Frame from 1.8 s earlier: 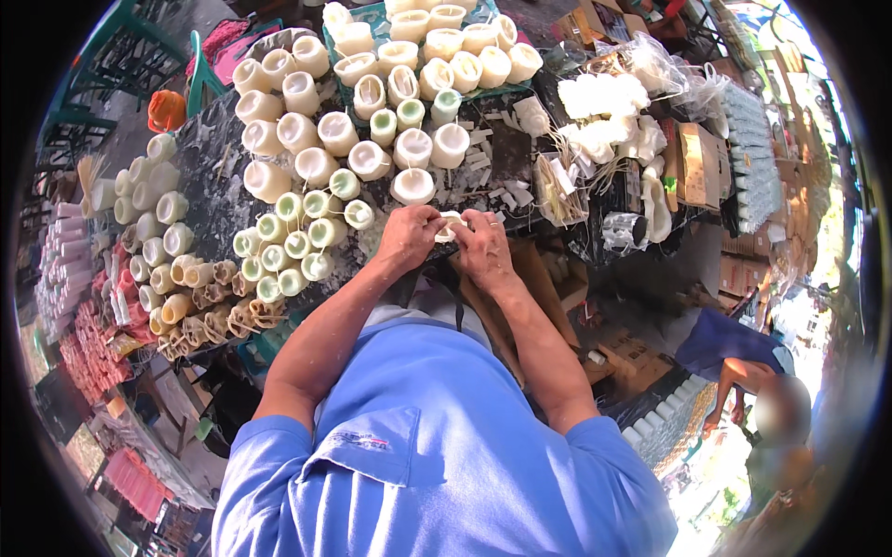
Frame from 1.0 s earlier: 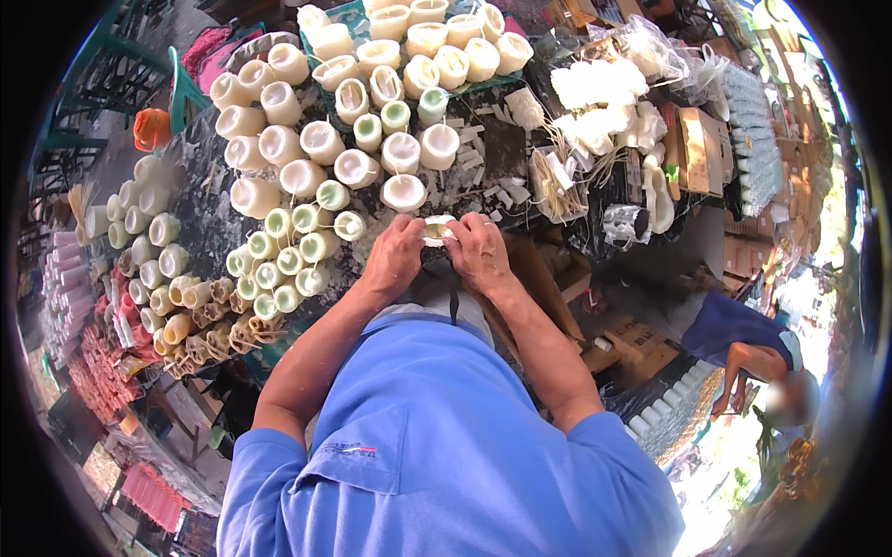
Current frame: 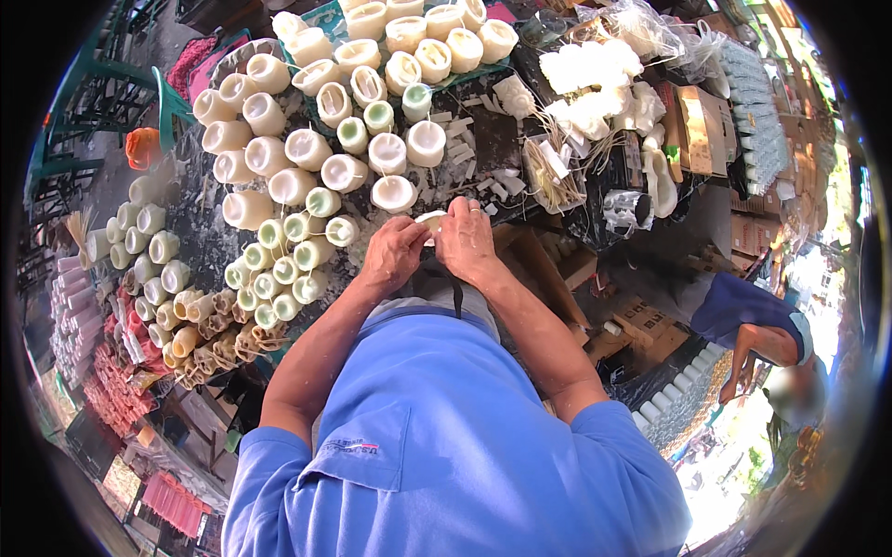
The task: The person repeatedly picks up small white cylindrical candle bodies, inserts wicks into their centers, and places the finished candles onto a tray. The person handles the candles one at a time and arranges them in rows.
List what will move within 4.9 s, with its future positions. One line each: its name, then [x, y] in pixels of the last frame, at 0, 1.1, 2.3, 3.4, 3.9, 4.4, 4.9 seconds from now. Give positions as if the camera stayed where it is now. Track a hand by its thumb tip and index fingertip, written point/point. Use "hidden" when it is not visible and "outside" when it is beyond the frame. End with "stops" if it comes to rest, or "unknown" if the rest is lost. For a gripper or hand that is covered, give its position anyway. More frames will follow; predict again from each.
left hand: [424, 237]/[424, 231] [428, 245]/[429, 238] [424, 257]/[409, 218] [426, 249]/[420, 222] [409, 257]/[397, 222] [431, 245]/[420, 211] [423, 244]/[420, 211]
right hand: [437, 235]/[445, 228] [489, 190]/[488, 185] [471, 167]/[465, 160] [466, 213]/[465, 205] [455, 223]/[452, 198] [438, 242]/[441, 208] [432, 247]/[440, 215]

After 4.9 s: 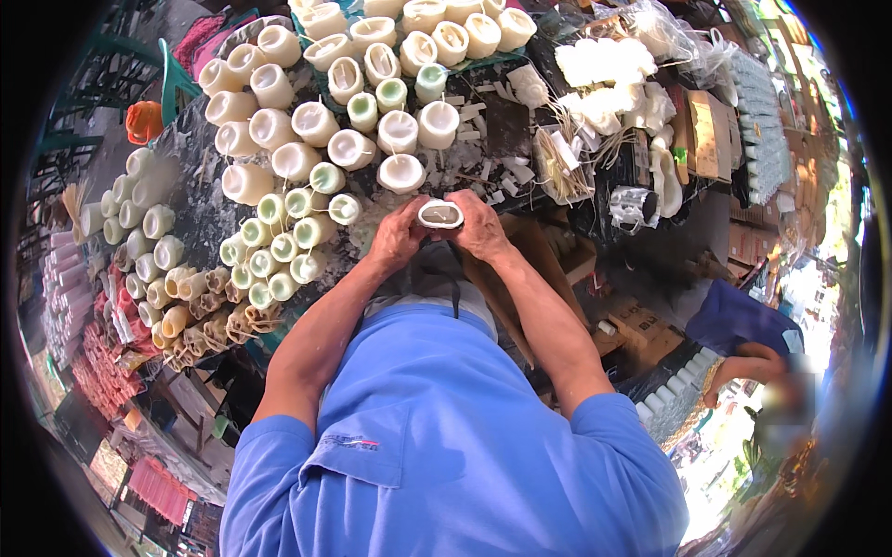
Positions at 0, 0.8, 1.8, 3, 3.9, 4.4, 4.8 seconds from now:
flat metal scraper blade: [507, 130] [507, 130] [507, 130] [507, 130] [506, 119] [528, 171] [435, 249]
small white wax strip: hidden hidden [493, 180] [426, 250] [420, 242] stops
left hand: [427, 229]/[426, 195] [431, 231]/[422, 192] [476, 199]/[467, 168] [429, 259]/[429, 253] [410, 250]/[405, 239] stops
right hand: [436, 232]/[446, 200] [462, 217]/[471, 191] [496, 191]/[496, 187] [437, 253]/[437, 244] [485, 138]/[527, 128] [521, 184]/[536, 183] [448, 272]/[450, 266]

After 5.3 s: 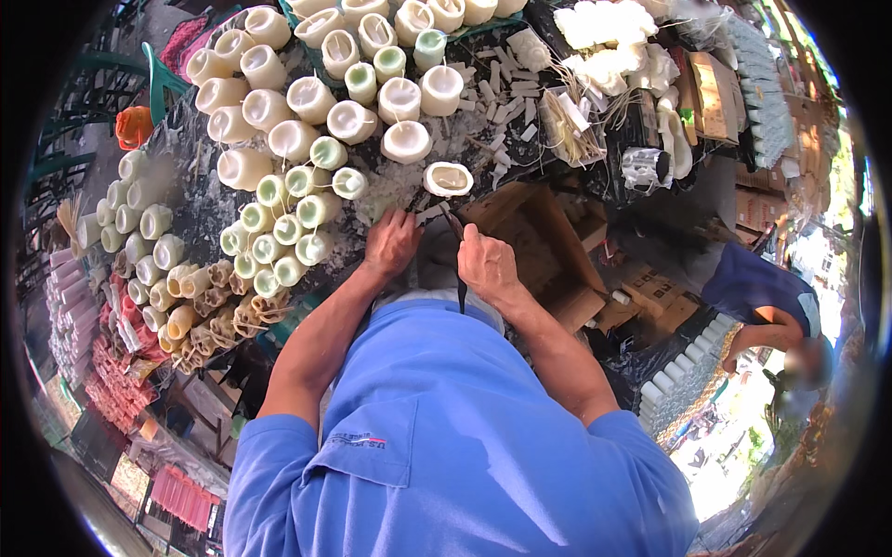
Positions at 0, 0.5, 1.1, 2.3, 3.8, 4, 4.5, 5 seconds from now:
flat metal scraper blade: [453, 221] [445, 214] [442, 208] [443, 205] hidden hidden hidden hidden
small white wax strip: [431, 213] [428, 212] [429, 210] hidden [447, 177] [442, 176] [480, 155] [450, 196]
left hand: [420, 229]/[411, 221] [416, 231]/[409, 227] [422, 232]/[413, 225] [433, 223]/[430, 218] [433, 204]/[423, 168] [437, 200]/[431, 171] [430, 192]/[424, 168] [446, 219]/[452, 178]
right hand: [465, 243]/[469, 245] [457, 227]/[460, 228] [452, 218]/[454, 218] [448, 215]/[452, 218] [467, 187]/[467, 179] [461, 185]/[462, 179] [492, 169]/[490, 158] [465, 199]/[455, 195]

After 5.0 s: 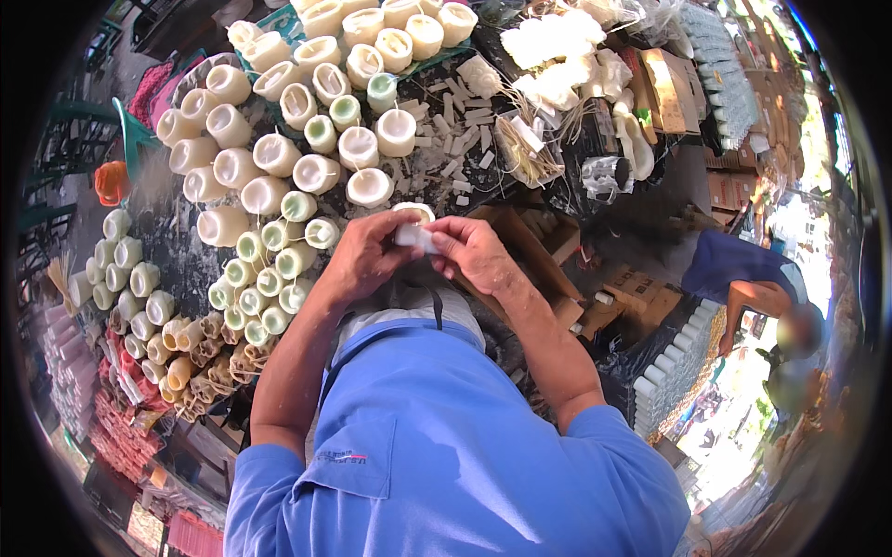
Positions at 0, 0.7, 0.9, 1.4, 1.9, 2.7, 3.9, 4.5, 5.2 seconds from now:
white oval candle mold with wick: [413, 213] [413, 213] [413, 213] [413, 213] [413, 213] [421, 196] [433, 179] stops
flat metal scraper blade: hidden hidden hidden hidden [497, 267] hidden [420, 212] [417, 218] [481, 138]
small white wax strip: [414, 237] [372, 293] [376, 301] [393, 258] [401, 235] [411, 228] [414, 214] [414, 221] [428, 231]
left hand: [413, 258]/[413, 219] [373, 299]/[371, 283] [375, 296]/[376, 289] [402, 251]/[387, 257] [398, 228]/[383, 230] [410, 230]/[400, 228] [416, 237]/[411, 214] [416, 236]/[407, 215] [426, 240]/[409, 225]
right hand: [429, 237]/[419, 234] [490, 291]/[488, 289] [498, 290]/[500, 289] [508, 263]/[509, 264] [503, 269]/[498, 260] [451, 214]/[446, 208] [427, 224]/[435, 225] [434, 232]/[443, 227] [442, 253]/[444, 236]

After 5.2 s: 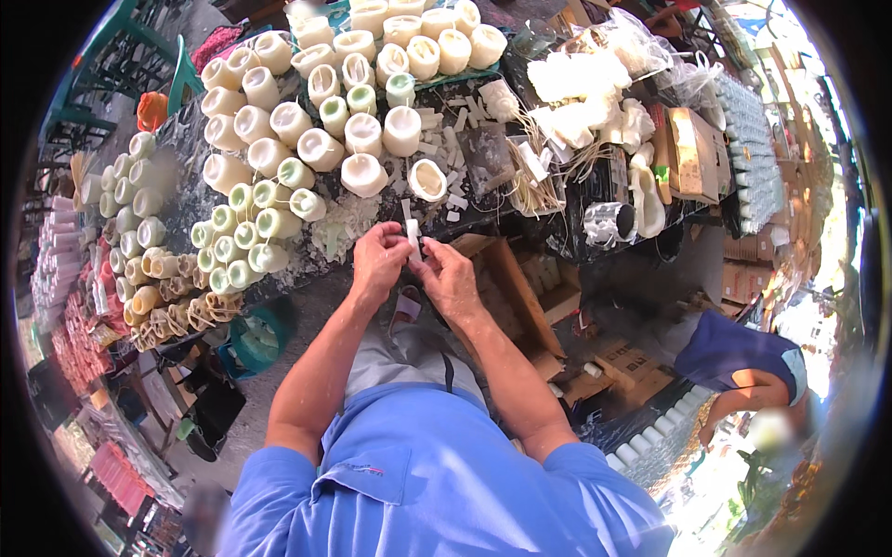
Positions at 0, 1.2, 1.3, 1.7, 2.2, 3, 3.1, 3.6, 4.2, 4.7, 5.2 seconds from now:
small white wax strip: [413, 237] [431, 208] [431, 194] [428, 181] [427, 180] [441, 186] [442, 187] [439, 181] [429, 182] stops
left hand: [408, 245]/[397, 228] [428, 174]/[427, 171] [429, 172]/[428, 167] [434, 162]/[430, 162] [411, 179]/[433, 165] [428, 185]/[440, 178] [428, 186]/[439, 180] [417, 187]/[435, 185] [389, 201]/[393, 184] [414, 176]/[410, 178] [417, 177]/[412, 178]
right hand: [418, 259]/[425, 244] [433, 222]/[442, 212] [433, 208]/[443, 199] [432, 192]/[439, 193] [439, 191]/[438, 185] [437, 192]/[451, 181] [433, 193]/[449, 184] [445, 190]/[444, 190] stops

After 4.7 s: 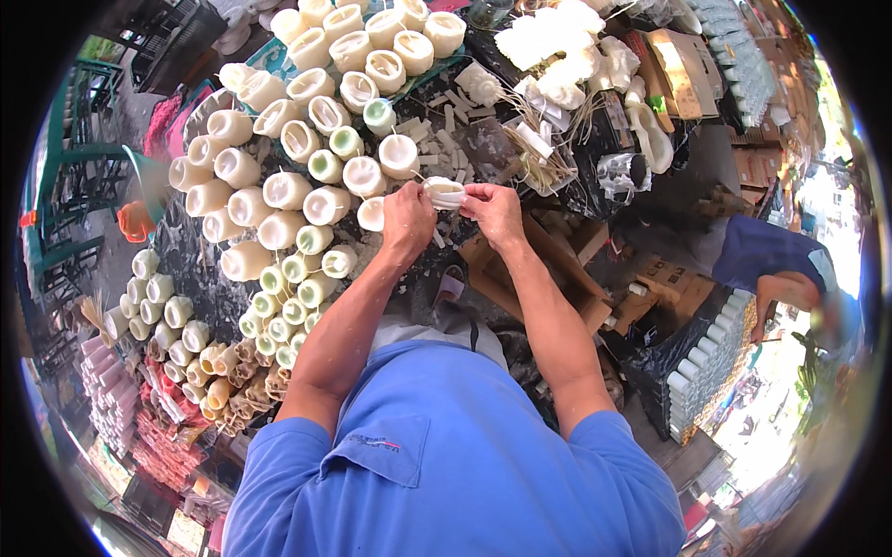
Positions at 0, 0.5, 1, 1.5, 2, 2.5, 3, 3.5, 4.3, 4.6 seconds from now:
white oval candle mold with wick: [445, 194] [444, 195] [448, 195] [447, 195] [440, 194] [437, 192] [442, 194] [442, 193] [464, 201] [468, 234]
left hand: [424, 191]/[421, 193] [428, 193]/[423, 193] [437, 186]/[433, 183] [439, 184]/[437, 181] [425, 187]/[425, 173] [423, 195]/[424, 185] [412, 179]/[414, 173] [438, 295]/[433, 289] [451, 237]/[435, 210] [435, 259]/[452, 207]
right hand: [460, 195]/[460, 191] [456, 199]/[458, 190] [456, 197]/[462, 182] [456, 194]/[458, 180] [454, 197]/[454, 180] [443, 197]/[447, 190] [451, 210]/[466, 180] [440, 213]/[444, 171] [472, 221]/[458, 166] [493, 281]/[472, 185]

